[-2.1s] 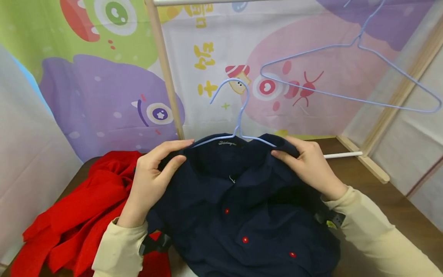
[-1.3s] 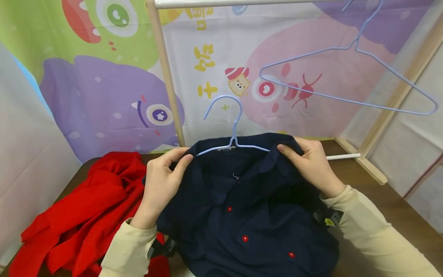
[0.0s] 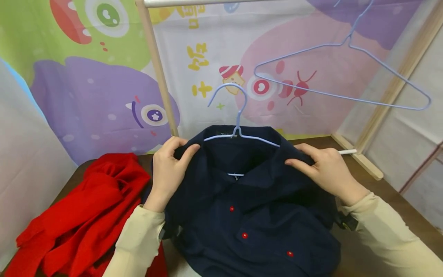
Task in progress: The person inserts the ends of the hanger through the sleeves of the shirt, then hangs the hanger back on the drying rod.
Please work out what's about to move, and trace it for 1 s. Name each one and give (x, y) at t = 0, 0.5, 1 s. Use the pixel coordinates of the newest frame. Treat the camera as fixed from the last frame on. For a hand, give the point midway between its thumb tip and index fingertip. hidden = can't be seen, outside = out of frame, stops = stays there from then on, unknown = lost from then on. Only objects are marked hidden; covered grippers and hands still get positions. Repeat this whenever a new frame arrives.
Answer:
navy button-up shirt: (246, 214) (257, 206) (268, 200)
light blue wire hanger: (237, 134) (253, 122) (272, 109)
left hand: (195, 147) (207, 135) (217, 125)
right hand: (282, 157) (304, 147) (327, 141)

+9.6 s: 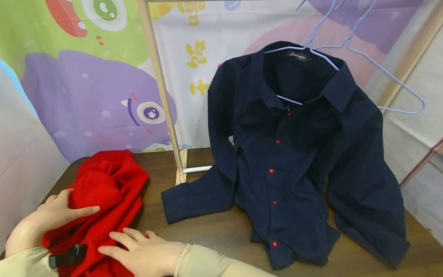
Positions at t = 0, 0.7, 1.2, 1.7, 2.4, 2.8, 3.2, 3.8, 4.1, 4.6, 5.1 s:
red button-up shirt: (97, 220) (102, 217) (106, 217) (114, 219) (120, 223) (130, 218) (137, 212) (147, 213) (151, 213) (166, 204) (178, 200)
left hand: (88, 193) (89, 200) (87, 203) unknown
right hand: (111, 261) (99, 275) (115, 273) (139, 257) (168, 246) (185, 232) (198, 207) (189, 220) (176, 215) (195, 179) (220, 160)

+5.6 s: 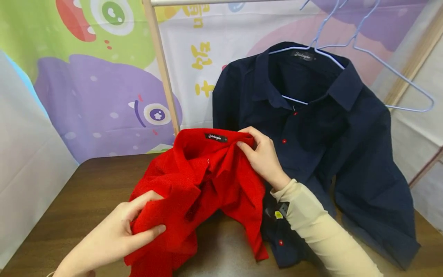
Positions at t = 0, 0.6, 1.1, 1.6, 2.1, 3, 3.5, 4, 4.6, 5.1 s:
red button-up shirt: (197, 192) (207, 189) (211, 195) (211, 199) (216, 188) (204, 201) (211, 209) stops
left hand: (168, 217) (197, 253) (180, 198) (180, 157) (166, 148) (149, 143) (171, 163) (182, 172) (181, 160) (187, 157)
right hand: (235, 139) (241, 117) (237, 117) (240, 120) (271, 92) (249, 126) (243, 135) (244, 138) stops

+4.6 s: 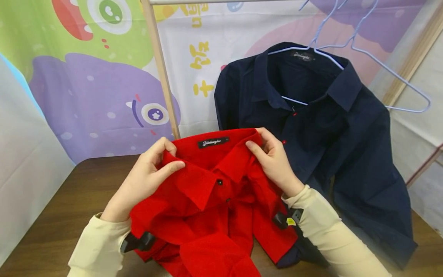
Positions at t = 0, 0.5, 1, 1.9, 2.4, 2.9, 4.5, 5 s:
red button-up shirt: (211, 209) (211, 211) (210, 215) (212, 219) (212, 220) stops
light blue wire hanger: (349, 46) (349, 46) (349, 46) (349, 46) (349, 46) (359, 42) hidden hidden
left hand: (180, 161) (186, 157) (183, 160) (190, 157) (190, 158) (189, 160) (192, 161) (194, 162)
right hand: (242, 139) (242, 142) (248, 151) (357, 61) (359, 54) (361, 46) unknown

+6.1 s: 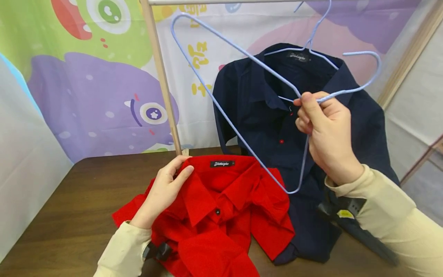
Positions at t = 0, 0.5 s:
light blue wire hanger: (302, 99) (271, 86)
right hand: (294, 101) (264, 88)

